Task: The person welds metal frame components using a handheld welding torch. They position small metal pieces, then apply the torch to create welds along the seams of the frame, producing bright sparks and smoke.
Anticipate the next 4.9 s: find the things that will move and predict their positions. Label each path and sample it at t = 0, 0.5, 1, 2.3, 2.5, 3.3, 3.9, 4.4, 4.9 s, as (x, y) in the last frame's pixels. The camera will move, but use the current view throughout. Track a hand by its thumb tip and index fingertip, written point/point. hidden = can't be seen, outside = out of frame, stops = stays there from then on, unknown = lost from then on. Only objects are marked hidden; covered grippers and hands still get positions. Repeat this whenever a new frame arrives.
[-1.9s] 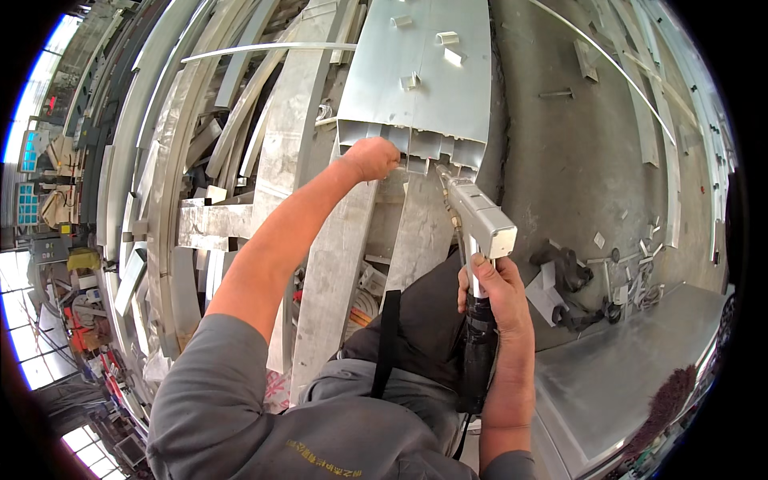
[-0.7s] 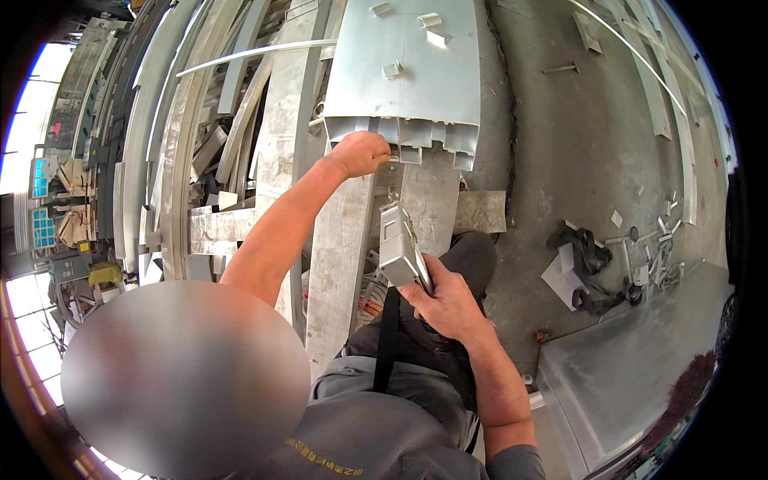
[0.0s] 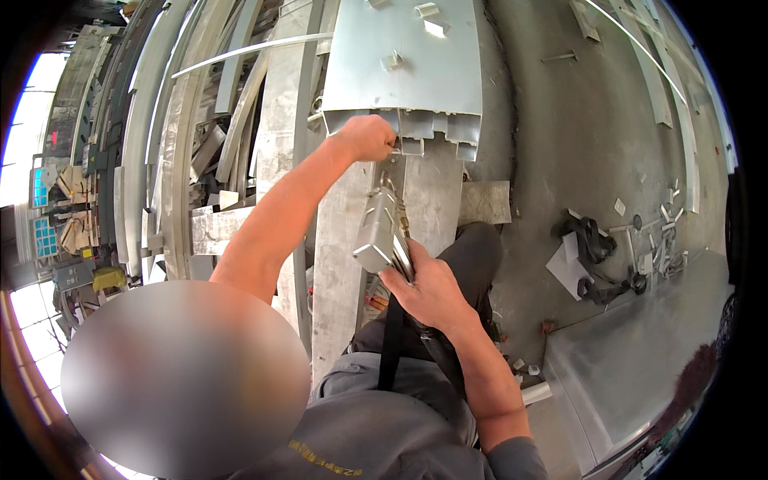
handheld welding torch: (382, 233) (353, 216) (354, 221) (357, 221) (345, 240) (429, 234) (465, 226) (469, 222) (477, 211)
small aluminum piece: (389, 62) hidden hidden hidden hidden (390, 58) (413, 142) stops
left hand: (387, 150)/(385, 147) (386, 145)/(383, 133) (389, 146)/(395, 130) (397, 127)/(402, 121) (391, 133)/(395, 128) (390, 64)/(389, 53) (405, 151)/(399, 147) (399, 149)/(395, 148) (395, 148)/(390, 149)
right hand: (385, 270)/(403, 252) (361, 251)/(384, 244) (361, 252)/(385, 242) (359, 249)/(381, 239) (350, 267)/(370, 248) (416, 282)/(440, 247) (449, 273)/(454, 257) (456, 267)/(457, 259) (466, 259)/(464, 249)

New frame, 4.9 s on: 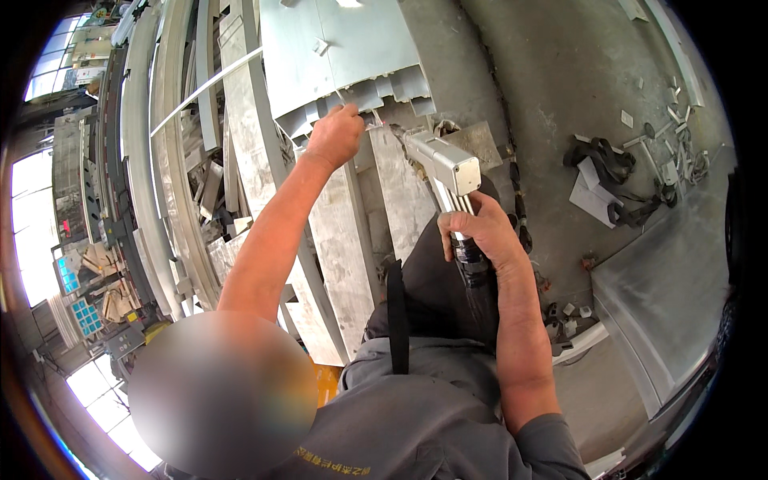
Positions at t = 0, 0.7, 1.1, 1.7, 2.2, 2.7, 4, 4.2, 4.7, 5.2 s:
handheld welding torch: (444, 164) (445, 161) (449, 162) (436, 158) (419, 167) (409, 177) (435, 168) (452, 167) (479, 164) (491, 166)
small aluminum piece: (322, 47) (322, 47) (322, 47) (322, 47) (322, 47) (322, 47) (322, 47) (322, 47) (321, 48) (332, 96)
left hand: (357, 129)/(352, 132) (356, 136)/(356, 138) (357, 134)/(355, 138) (355, 138)/(357, 139) (360, 138)/(363, 138) (361, 138)/(363, 137) (364, 134)/(361, 136) (363, 135)/(354, 136) (331, 58)/(318, 44) (340, 96)/(338, 90)
right hand: (445, 220)/(445, 209) (446, 213)/(444, 207) (451, 216)/(446, 210) (441, 209)/(438, 206) (419, 222)/(422, 208) (409, 229)/(409, 206) (436, 226)/(436, 215) (452, 228)/(449, 216) (475, 229)/(470, 211) (489, 230)/(479, 209)

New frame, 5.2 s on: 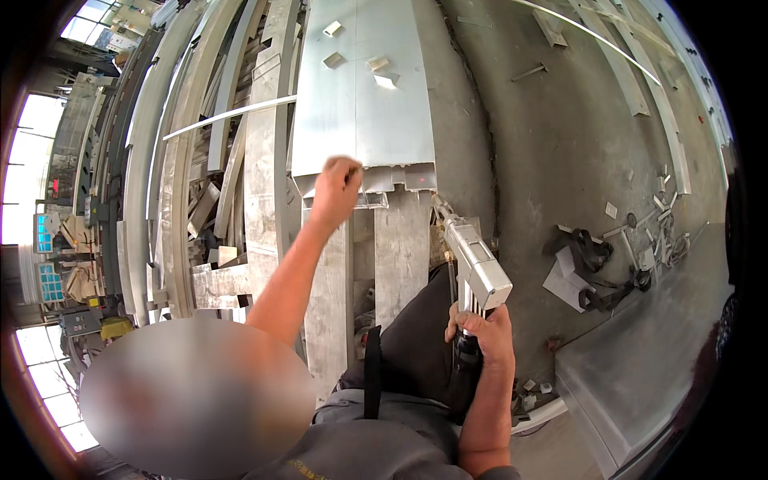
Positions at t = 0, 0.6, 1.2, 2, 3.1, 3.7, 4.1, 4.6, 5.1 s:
handheld welding torch: (476, 265) (472, 270) (469, 269) (470, 266) (493, 266) (496, 276) (491, 283) (410, 287) (403, 279)
small aluminum piece: (352, 172) (375, 223) (380, 216) (377, 201) (401, 221) (426, 194) (429, 196) stops
left hand: (358, 171)/(356, 165) (392, 228)/(386, 220) (383, 224)/(374, 209) (383, 213)/(374, 205) (403, 232)/(397, 229) (424, 199)/(423, 197) (422, 199)/(426, 198) (418, 198)/(421, 193) (422, 199)/(419, 189)
right hand: (466, 318)/(459, 297) (460, 324)/(456, 305) (460, 323)/(453, 302) (456, 318)/(456, 295) (484, 319)/(473, 303) (482, 316)/(477, 316) (480, 324)/(476, 312) (413, 329)/(431, 300) (404, 312)/(426, 289)

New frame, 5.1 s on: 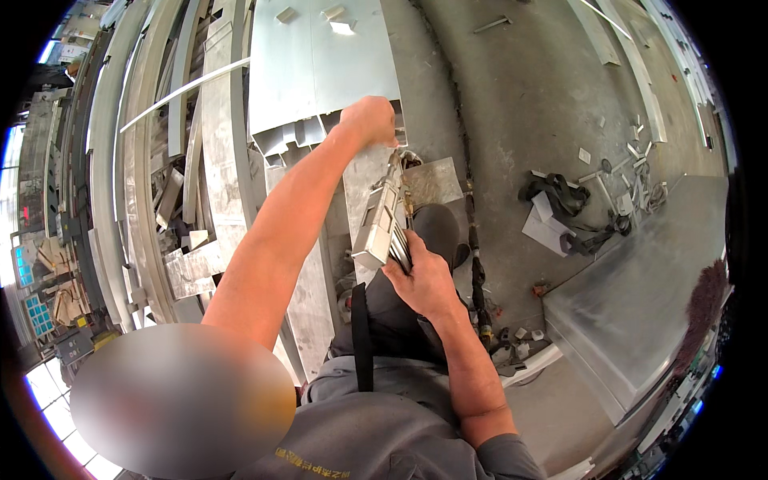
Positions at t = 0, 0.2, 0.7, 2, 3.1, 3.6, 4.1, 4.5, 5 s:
handheld welding torch: (379, 226) (368, 225) (365, 220) (363, 241) (337, 209) (353, 210) (357, 200) stops
left hand: (389, 143)/(386, 133) (392, 140)/(382, 128) (395, 139)/(389, 125) (339, 142)/(309, 161) (413, 328)/(413, 313) (414, 321)/(414, 310) (412, 315)/(413, 307) stops
right hand: (385, 261)/(406, 235) (377, 260)/(397, 231) (370, 251)/(391, 234) (368, 272)/(388, 240) (333, 252)/(351, 220) (349, 245)/(369, 221) (352, 236)/(372, 218) stops

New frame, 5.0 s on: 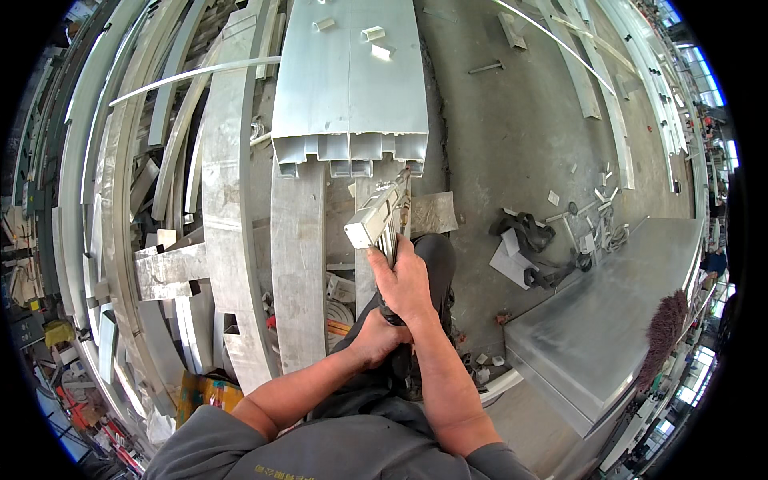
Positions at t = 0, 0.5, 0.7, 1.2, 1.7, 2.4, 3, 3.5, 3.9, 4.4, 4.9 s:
handheld welding torch: (377, 217) (375, 220) (373, 222) (369, 229) (376, 222) (376, 223) (322, 185) (344, 158) (351, 156) (345, 129) (340, 153)
left hand: (417, 331)/(416, 322) (414, 334)/(415, 322) (413, 335)/(415, 323) (417, 340)/(417, 327) (419, 333)/(418, 324) (419, 333)/(417, 321) (410, 361)/(405, 341) (286, 348)/(282, 338) (282, 329)/(281, 318) (212, 315)/(211, 297) (224, 268)/(216, 240)
right hand: (372, 250)/(390, 242) (370, 253)/(390, 243) (369, 256)/(390, 244) (366, 264)/(387, 244) (374, 255)/(391, 239) (375, 255)/(392, 243) (323, 237)/(360, 192) (305, 203)/(323, 199) (313, 195)/(334, 196) (285, 163)/(310, 156) (284, 171)/(308, 169)

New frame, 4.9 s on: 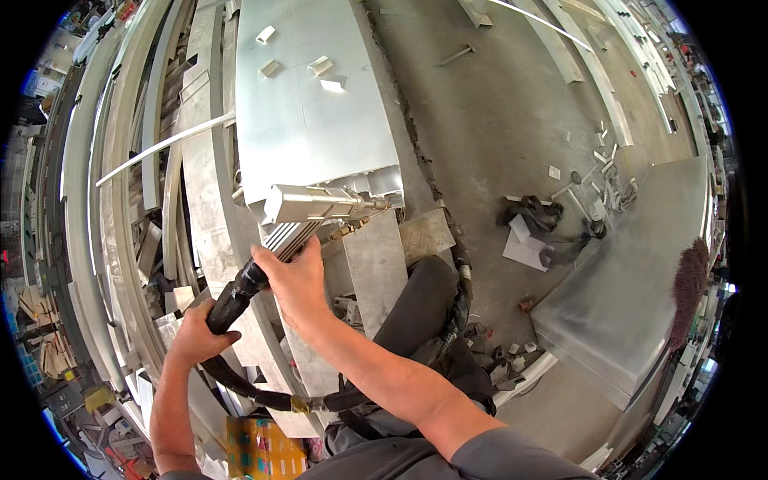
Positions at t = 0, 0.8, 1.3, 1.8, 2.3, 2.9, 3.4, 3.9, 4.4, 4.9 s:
handheld welding torch: (312, 206) (325, 202) (329, 201) (326, 200) (327, 195) (327, 194) (293, 241) (267, 248) (394, 231) (348, 253)
left hand: (233, 338)/(220, 312) (246, 312)/(238, 301) (247, 315)/(241, 303) (247, 318)/(241, 302) (243, 315)/(237, 301) (246, 319)/(243, 302) (253, 369)/(236, 354) (252, 415)/(254, 381) (467, 380)/(450, 346) (445, 375)/(434, 354)
right hand: (259, 246)/(283, 234) (280, 232)/(300, 223) (285, 228)/(300, 224) (285, 227)/(299, 224) (284, 223)/(297, 221) (282, 226)/(297, 225) (254, 282)/(275, 265) (242, 314)/(248, 280) (361, 329)/(356, 268) (339, 307)/(340, 287)

